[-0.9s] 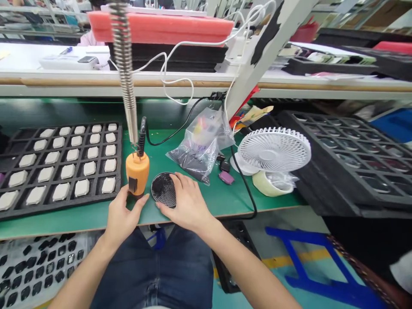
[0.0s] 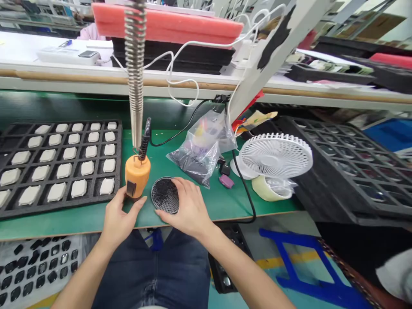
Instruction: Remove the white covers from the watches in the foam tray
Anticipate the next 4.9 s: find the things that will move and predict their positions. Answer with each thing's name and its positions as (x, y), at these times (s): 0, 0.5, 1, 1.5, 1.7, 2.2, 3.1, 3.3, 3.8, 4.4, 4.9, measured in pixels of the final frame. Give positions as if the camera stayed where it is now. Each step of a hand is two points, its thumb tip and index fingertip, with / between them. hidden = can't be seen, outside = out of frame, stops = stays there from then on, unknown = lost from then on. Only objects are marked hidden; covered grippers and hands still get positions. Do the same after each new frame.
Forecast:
orange electric screwdriver: (136, 177) (137, 177) (137, 176) (135, 177) (133, 177) (136, 176) (153, 192) (157, 197) (212, 259) stops
round perforated screw dish: (165, 196) (167, 196) (166, 193) (168, 194) (169, 192) (170, 188) (180, 200) stops
clear plastic bag of black screws: (202, 149) (202, 149) (202, 149) (202, 149) (202, 149) (202, 149) (201, 151) (202, 149) (246, 179) (253, 188) (245, 204)
left hand: (142, 198)/(136, 189) (143, 198)/(136, 189) (142, 198)/(136, 187) (142, 197)/(135, 187) (141, 197)/(135, 188) (142, 196)/(136, 187) (160, 209)/(143, 193) (163, 216)/(142, 200) (214, 239)/(195, 248) (251, 161)/(227, 172) (218, 176)/(220, 169)
right hand: (159, 205)/(173, 179) (161, 206)/(176, 178) (159, 204)/(173, 177) (163, 207)/(179, 177) (160, 209)/(176, 178) (162, 203)/(177, 175) (215, 146)/(218, 149) (226, 142)/(223, 147) (264, 180)/(258, 183) (259, 154)/(267, 149) (228, 158)/(237, 159)

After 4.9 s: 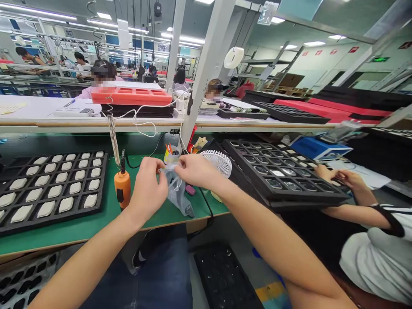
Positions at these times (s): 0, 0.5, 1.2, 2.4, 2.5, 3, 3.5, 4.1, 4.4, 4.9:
clear plastic bag of black screws: (177, 190) (167, 201) (160, 205) (159, 195) (160, 194) (171, 190) stops
left hand: (161, 174)/(164, 171) (166, 185)/(159, 187) (148, 194)/(147, 186) (145, 184)/(145, 184) (145, 183)/(145, 184) (156, 177)/(153, 184) (153, 180)/(151, 186) (151, 183)/(150, 189) (152, 185)/(152, 191) (153, 185)/(153, 189)
right hand: (173, 167)/(182, 168) (170, 178)/(173, 179) (164, 179)/(168, 178) (180, 188)/(179, 185) (180, 188)/(179, 185) (192, 184)/(193, 184) (189, 181)/(193, 181) (188, 180)/(191, 180) (189, 180)/(192, 181) (191, 181)/(193, 180)

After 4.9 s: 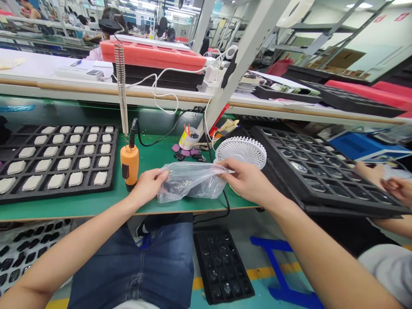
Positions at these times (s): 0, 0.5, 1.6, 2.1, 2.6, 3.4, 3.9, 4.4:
clear plastic bag of black screws: (192, 181) (192, 178) (199, 175) (196, 179) (197, 175) (198, 176) (198, 180) (179, 188)
left hand: (169, 170)/(167, 174) (170, 168)/(168, 173) (174, 167)/(170, 174) (171, 170)/(171, 178) (172, 167)/(172, 175) (172, 171)/(172, 174) (176, 165)/(172, 167) (190, 157)/(181, 165)
right hand: (215, 171)/(216, 169) (216, 168)/(217, 167) (217, 169)/(225, 165) (215, 169)/(226, 163) unknown

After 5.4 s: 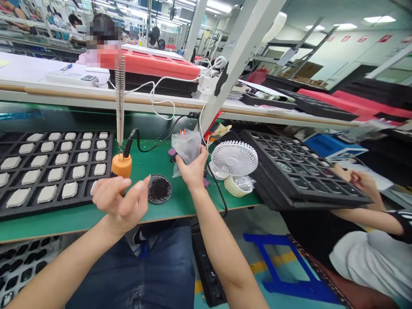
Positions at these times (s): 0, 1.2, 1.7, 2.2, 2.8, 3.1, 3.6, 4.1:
round perforated screw dish: (158, 190) (152, 183) (152, 185) stops
left hand: (145, 182)/(142, 181) (130, 181)/(123, 175) (130, 182)/(123, 177) (130, 182)/(123, 174) stops
right hand: (187, 152)/(200, 146) (151, 193)/(159, 173) (146, 195)/(160, 176) (149, 202)/(145, 186) (154, 200)/(148, 184) (159, 202)/(152, 187) (156, 202)/(147, 190) (150, 203)/(142, 189)

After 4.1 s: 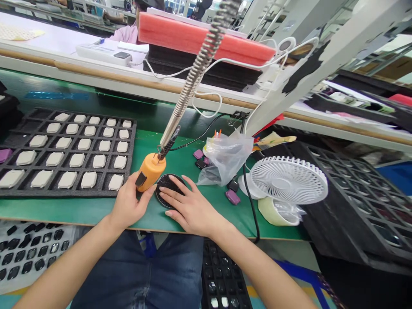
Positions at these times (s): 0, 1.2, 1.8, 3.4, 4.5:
right hand: (169, 213)/(161, 194) (185, 212)/(177, 198) (179, 208)/(171, 192) (186, 214)/(178, 196) (162, 209)/(181, 181)

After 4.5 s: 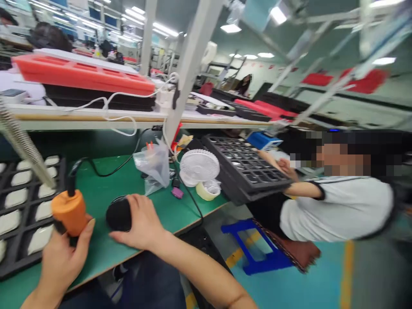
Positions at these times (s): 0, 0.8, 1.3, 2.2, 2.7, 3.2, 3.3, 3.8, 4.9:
orange electric screwdriver: hidden (102, 193) (102, 190) (102, 185) (107, 183) (105, 184) (103, 184) (102, 184) (104, 180)
right hand: (108, 243)/(125, 201) (108, 250)/(128, 202) (108, 242)/(125, 201) (110, 237)/(125, 201) (112, 233)/(127, 200) (113, 230)/(123, 200) (116, 225)/(122, 201) (112, 220)/(116, 202) (112, 237)/(122, 202)

